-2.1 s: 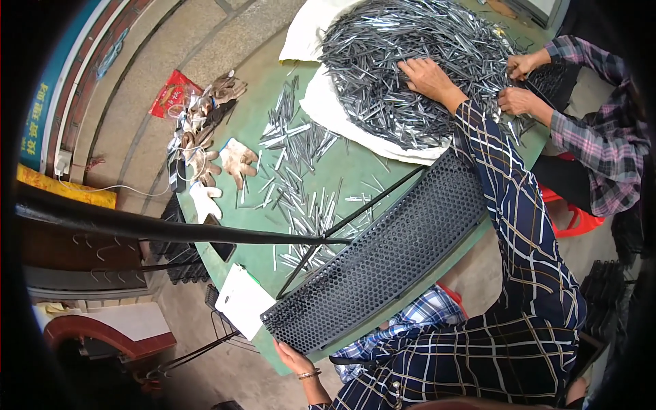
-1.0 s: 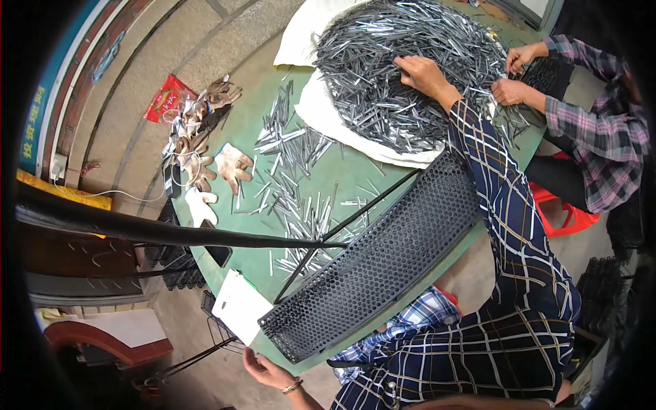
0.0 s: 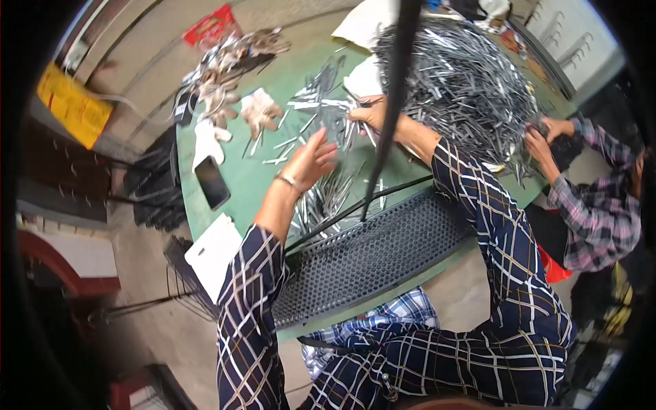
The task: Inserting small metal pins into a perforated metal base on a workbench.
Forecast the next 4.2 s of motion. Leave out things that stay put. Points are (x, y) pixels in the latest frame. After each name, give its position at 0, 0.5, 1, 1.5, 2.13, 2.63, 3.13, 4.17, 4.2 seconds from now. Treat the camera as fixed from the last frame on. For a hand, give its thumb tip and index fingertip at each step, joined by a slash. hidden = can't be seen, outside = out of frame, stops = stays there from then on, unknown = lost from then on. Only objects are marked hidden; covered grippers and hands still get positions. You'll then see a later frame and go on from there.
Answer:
handful of metal pins: (338, 107) (323, 167) hidden hidden hidden hidden hidden hidden hidden
bundle of metal pins: hidden hidden hidden (314, 162) (302, 168) (297, 173) hidden hidden hidden
left hand: (314, 133)/(328, 141) (313, 169)/(312, 176) (305, 172)/(295, 178) (311, 172)/(306, 177) (321, 180)/(300, 177) (306, 182)/(296, 173) (300, 185)/(282, 182) (310, 192)/(302, 183) (309, 189)/(303, 182)
right hand: (344, 115)/(347, 114) (333, 172)/(329, 157) (374, 140)/(375, 142) (321, 167)/(331, 171) (311, 177)/(305, 179) (363, 219)/(360, 223) (362, 173)/(365, 169) (331, 153)/(328, 155) (336, 146)/(332, 147)

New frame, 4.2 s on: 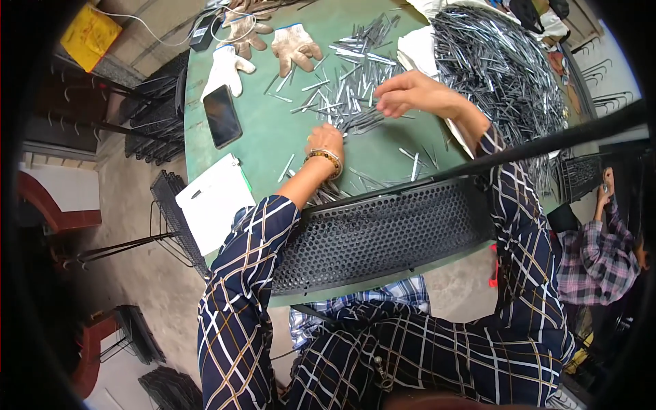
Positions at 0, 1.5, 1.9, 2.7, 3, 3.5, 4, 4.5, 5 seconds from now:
bundle of metal pins: hidden (283, 119) (266, 120) (336, 265) (363, 286) (354, 293) (341, 290) (322, 311) (333, 308)
thin metal pin: hidden hidden hidden hidden hidden hidden hidden (316, 280) (338, 279)
left hand: (323, 146)/(317, 137) (301, 119)/(290, 113) (267, 98)/(270, 105) (351, 273)/(335, 252) (384, 295)/(363, 273) (376, 291)/(366, 285) (337, 279)/(334, 268) (324, 296)/(332, 288) (340, 297)/(349, 289)
right hand: (376, 107)/(368, 107) (460, 209)/(453, 202) (455, 221)/(448, 213) (352, 244)/(341, 252) (375, 264)/(369, 274) (368, 266)/(344, 263) (365, 264)/(336, 257) (341, 279)/(323, 274) (337, 263)/(330, 261)

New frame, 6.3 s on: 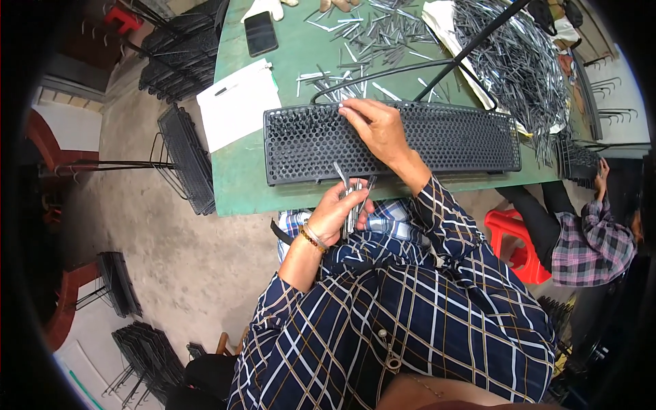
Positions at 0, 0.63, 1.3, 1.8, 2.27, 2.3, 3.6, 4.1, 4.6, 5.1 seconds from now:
thin metal pin: (340, 174) (346, 171) (353, 109) hidden hidden hidden hidden hidden hidden hidden
right hand: (346, 111)/(347, 103) (347, 146)/(343, 138) (359, 108)/(359, 100) (353, 113)/(355, 107) (350, 121)/(351, 113) (350, 122)/(351, 113) (365, 108)/(365, 101) (361, 120)/(362, 111) (370, 147)/(371, 146) (372, 160)/(369, 164)

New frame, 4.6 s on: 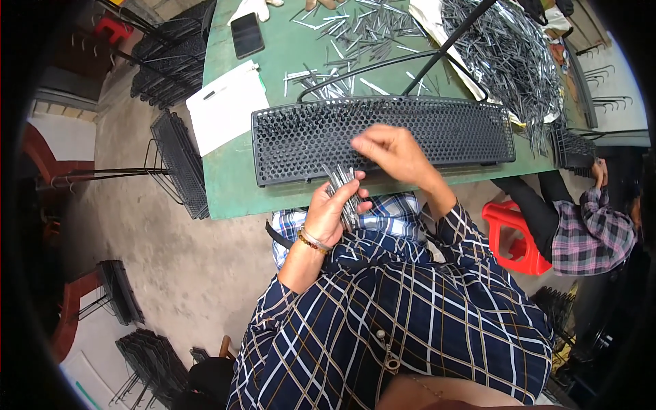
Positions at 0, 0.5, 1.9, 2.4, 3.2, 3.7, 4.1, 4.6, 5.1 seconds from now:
bundle of metal pins: (344, 195) (349, 195) (349, 194) (358, 201) (348, 192) (339, 201) (324, 197) (331, 194) (331, 199)
thin metal pin: hidden hidden hidden hidden hidden hidden (337, 162) (340, 165) (321, 118)
left hand: (355, 183)/(360, 178) (358, 182)/(364, 178) (361, 184)/(366, 179) (368, 189)/(374, 186) (360, 188)/(366, 181) (350, 187)/(357, 182) (329, 176)/(339, 175) (338, 179)/(343, 179) (338, 183)/(345, 184)
right hand: (356, 145)/(358, 144) (359, 158)/(356, 162) (354, 155)/(353, 153) (370, 109)/(369, 99) (347, 158)/(344, 159) (336, 105)/(337, 101) (334, 137)/(333, 140) (338, 150)/(337, 150) (326, 113)/(324, 108)

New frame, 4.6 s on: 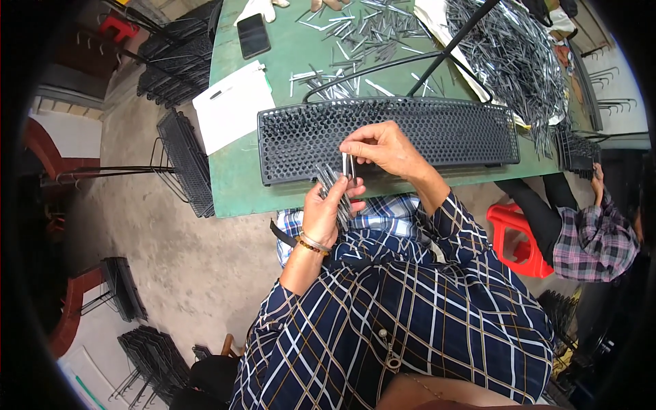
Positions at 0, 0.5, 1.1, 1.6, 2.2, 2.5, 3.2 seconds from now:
thin metal pin: (345, 164) (327, 116) hidden hidden hidden hidden hidden
thin metal pin: hidden (346, 165) (348, 163) (348, 163) (350, 166) (346, 165) (340, 113)
right hand: (344, 148)/(343, 149) (333, 111)/(331, 106) (333, 110)/(334, 104) (337, 113)/(336, 107) (336, 123)/(337, 114) (342, 150)/(338, 142) (345, 114)/(343, 105)

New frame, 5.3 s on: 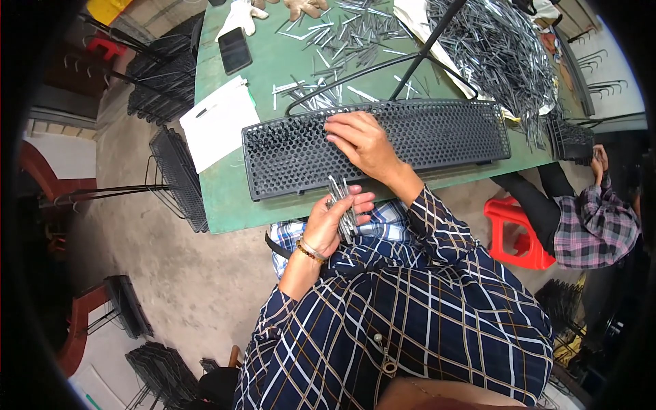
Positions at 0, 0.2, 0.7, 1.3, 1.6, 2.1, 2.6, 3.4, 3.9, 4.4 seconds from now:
bundle of metal pins: (342, 208) (343, 206) (350, 209) (348, 210) (347, 212) hidden hidden (352, 210) (354, 250) (348, 236)
thin metal pin: hidden hidden (354, 181) (348, 112) hidden hidden hidden hidden hidden hidden
thin metal pin: hidden hidden hidden (342, 179) (342, 181) hidden hidden (359, 129) hidden hidden
right hand: (335, 137)/(333, 128) (348, 145)/(348, 134) (349, 163)/(347, 168) (353, 110)/(351, 105) (347, 115)/(346, 109) (349, 122)/(346, 114) (343, 135)/(340, 124) (364, 121)/(360, 116) (355, 127)/(355, 118) (353, 212)/(351, 212)

